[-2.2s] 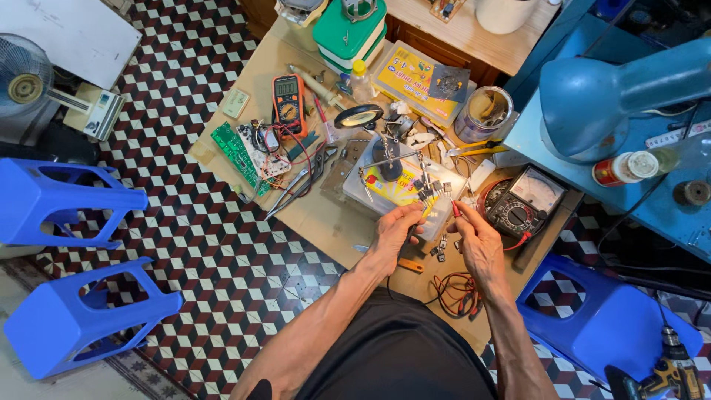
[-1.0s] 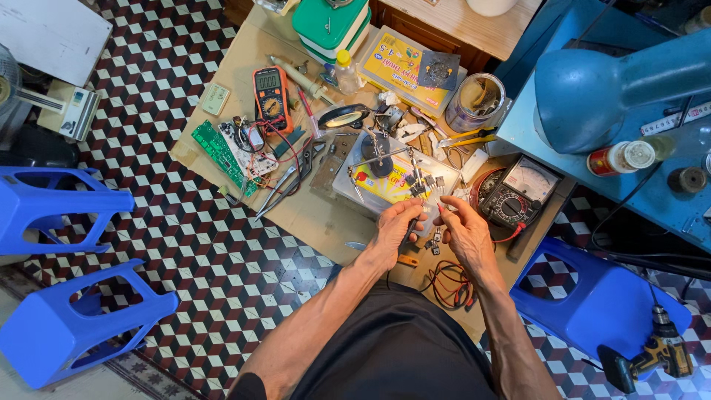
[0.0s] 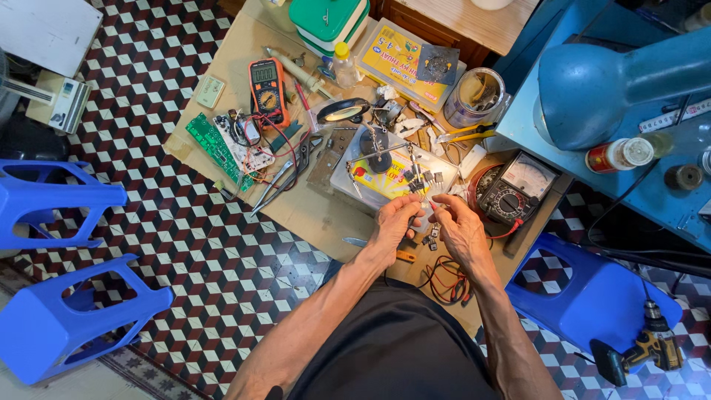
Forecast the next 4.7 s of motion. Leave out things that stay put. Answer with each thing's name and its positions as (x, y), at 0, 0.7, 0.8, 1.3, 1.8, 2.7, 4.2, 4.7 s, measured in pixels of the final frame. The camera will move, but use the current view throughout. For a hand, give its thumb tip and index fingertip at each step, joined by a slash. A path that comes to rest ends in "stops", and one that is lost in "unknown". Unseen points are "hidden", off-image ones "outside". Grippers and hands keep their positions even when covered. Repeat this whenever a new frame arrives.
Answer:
red multimeter probe: (435, 208) (433, 208) (432, 208) (430, 208) (427, 214) (420, 225) (409, 231) (408, 231)
black multimeter probe: (409, 228) (408, 228) (407, 228) (406, 227) (405, 228) (407, 251) hidden hidden
right hand: (438, 208)/(434, 200) (439, 209)/(429, 199) (439, 208)/(428, 199) (439, 209)/(427, 201) (435, 209)/(425, 199) (407, 230)/(412, 215) (432, 206)/(427, 198) (430, 208)/(426, 197)

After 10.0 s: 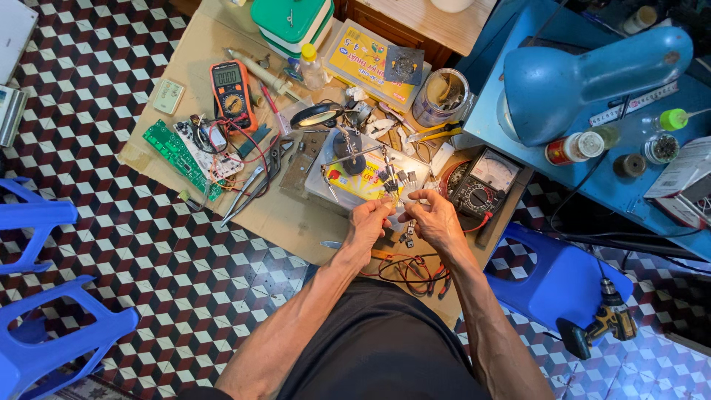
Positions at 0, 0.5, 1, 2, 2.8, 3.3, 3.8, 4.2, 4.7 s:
red multimeter probe: hidden hidden (387, 233) (385, 235) (384, 233) (406, 248) (404, 248) hidden hidden
left hand: (389, 208)/(392, 200) (388, 208)/(392, 201) (392, 208)/(393, 202) (393, 208)/(396, 206) (391, 205)/(395, 207) (395, 215)/(400, 214) (386, 217)/(379, 214) (387, 207)/(390, 204) (393, 204)/(396, 199)
right hand: (410, 204)/(410, 198) (410, 204)/(410, 198) (410, 206)/(409, 208) (409, 207)/(407, 208) (409, 207)/(409, 212) (412, 221)/(403, 213) (406, 238)/(405, 216) (432, 205)/(426, 217) (425, 202)/(420, 195)

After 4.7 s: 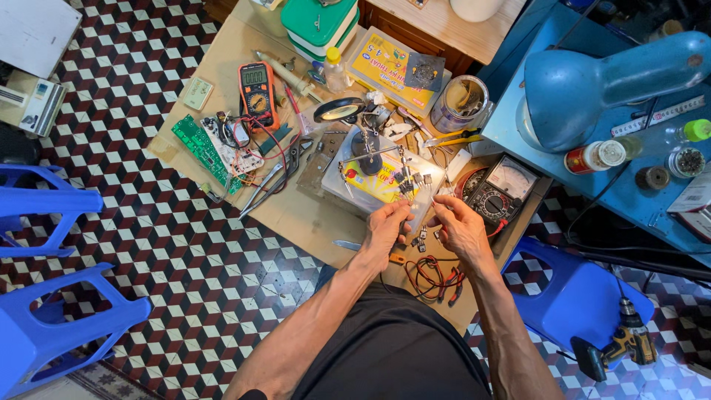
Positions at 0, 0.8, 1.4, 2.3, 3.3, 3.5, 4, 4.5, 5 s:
black multimeter probe: (402, 229) (403, 237) (388, 202) hidden hidden hidden hidden hidden hidden
left hand: (406, 208)/(409, 204) (404, 209)/(408, 205) (396, 199)/(391, 189) (399, 198)/(396, 183) stops
right hand: (438, 205)/(433, 200) (431, 204)/(425, 201) (430, 202)/(424, 197) (428, 204)/(420, 198) (419, 208)/(412, 202) stops

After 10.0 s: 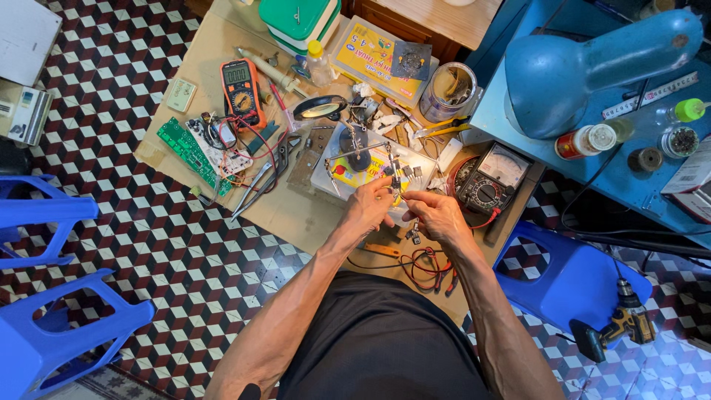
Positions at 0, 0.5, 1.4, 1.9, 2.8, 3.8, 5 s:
red multimeter probe: hidden hidden (427, 196) (451, 210) (448, 227) (438, 255) (438, 255)
black multimeter probe: hidden hidden (393, 184) (405, 181) (343, 253) (369, 215) hidden
pliers with red and black handles: (448, 274) (448, 274) (448, 274) (448, 274) (448, 274) (470, 235) (473, 261)
left hand: (390, 196)/(391, 178) (389, 196)/(391, 177) (408, 177)/(410, 185) (423, 175)/(424, 183) (346, 222)/(349, 224) (420, 206)/(420, 203) (443, 198)/(450, 189)
right hand: (413, 201)/(404, 196) (411, 202)/(403, 196) (414, 198)/(411, 206) (436, 211)/(434, 216) (436, 226)/(448, 222) (455, 237)/(458, 235) (457, 258)/(453, 249)

